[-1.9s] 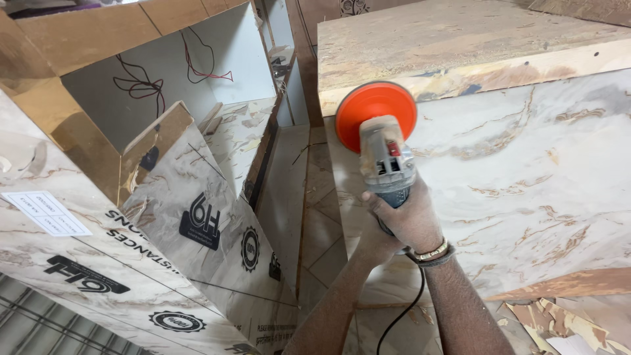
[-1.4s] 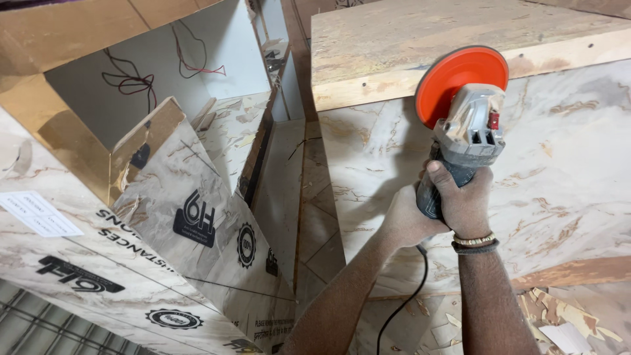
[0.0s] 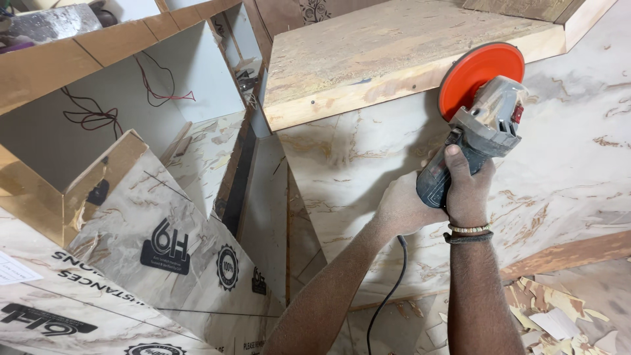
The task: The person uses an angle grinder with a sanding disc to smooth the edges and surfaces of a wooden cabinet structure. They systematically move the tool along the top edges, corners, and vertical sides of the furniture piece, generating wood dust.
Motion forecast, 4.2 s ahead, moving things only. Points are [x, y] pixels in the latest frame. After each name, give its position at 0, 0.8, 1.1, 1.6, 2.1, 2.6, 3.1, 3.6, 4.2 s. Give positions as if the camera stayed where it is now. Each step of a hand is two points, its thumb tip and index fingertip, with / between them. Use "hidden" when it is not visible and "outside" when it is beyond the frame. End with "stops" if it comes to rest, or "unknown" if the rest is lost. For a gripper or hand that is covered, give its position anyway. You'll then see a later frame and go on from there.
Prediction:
angle grinder with orange sanding disc: [478, 126] [370, 137] [444, 119] [384, 144] [458, 117] [376, 145] [476, 126] [493, 120] [446, 122]
left hand: [450, 220]/[433, 193] [385, 221]/[374, 207] [425, 214]/[412, 193] [399, 224]/[386, 206] [438, 203]/[423, 178] [393, 222]/[384, 205] [448, 212]/[434, 188] [462, 208]/[448, 187] [438, 205]/[425, 188]
right hand: [452, 147]/[453, 139] [345, 172]/[358, 157] [415, 141]/[420, 137] [357, 176]/[369, 162] [428, 139]/[431, 131] [356, 176]/[371, 151] [442, 143]/[445, 138] [461, 138]/[460, 135] [416, 148]/[422, 142]

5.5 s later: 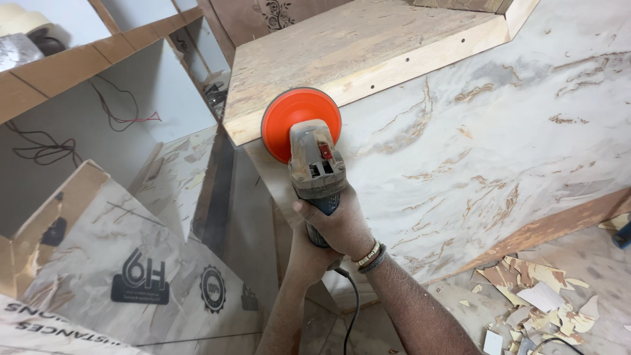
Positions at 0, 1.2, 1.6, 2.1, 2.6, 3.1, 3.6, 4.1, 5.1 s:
angle grinder with orange sanding disc: [314, 168] [315, 175] [381, 126] [476, 91] outside outside outside outside outside
left hand: [349, 244]/[339, 231] [360, 241]/[353, 230] [396, 210]/[386, 198] [452, 186]/[437, 165] outside/[610, 11] unknown
right hand: [297, 206]/[309, 183] [299, 213]/[319, 177] [362, 162]/[360, 151] [451, 111]/[444, 115] [602, 108]/[602, 119] unknown

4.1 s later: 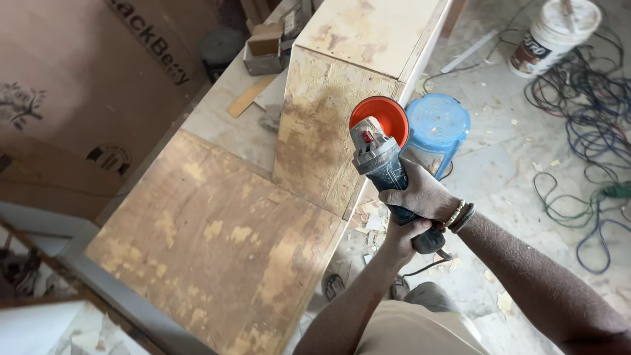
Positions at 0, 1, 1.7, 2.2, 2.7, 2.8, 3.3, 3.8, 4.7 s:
angle grinder with orange sanding disc: [381, 160] [389, 150] [385, 142] [381, 149] [365, 142] [369, 130] [354, 124] [338, 118] [322, 119]
left hand: [428, 224]/[429, 205] [444, 210]/[441, 198] [437, 203]/[434, 188] [434, 206]/[431, 194] [417, 195]/[415, 180] [418, 190]/[419, 178] [404, 180]/[404, 171] [387, 172]/[387, 163] [370, 170]/[371, 161]
right hand: [383, 197]/[386, 173] [390, 183]/[391, 160] [386, 174]/[385, 151] [381, 179]/[384, 162] [365, 171]/[370, 157] [368, 161]/[374, 149] [354, 154]/[362, 143] [336, 146]/[343, 134] [315, 143]/[324, 132]

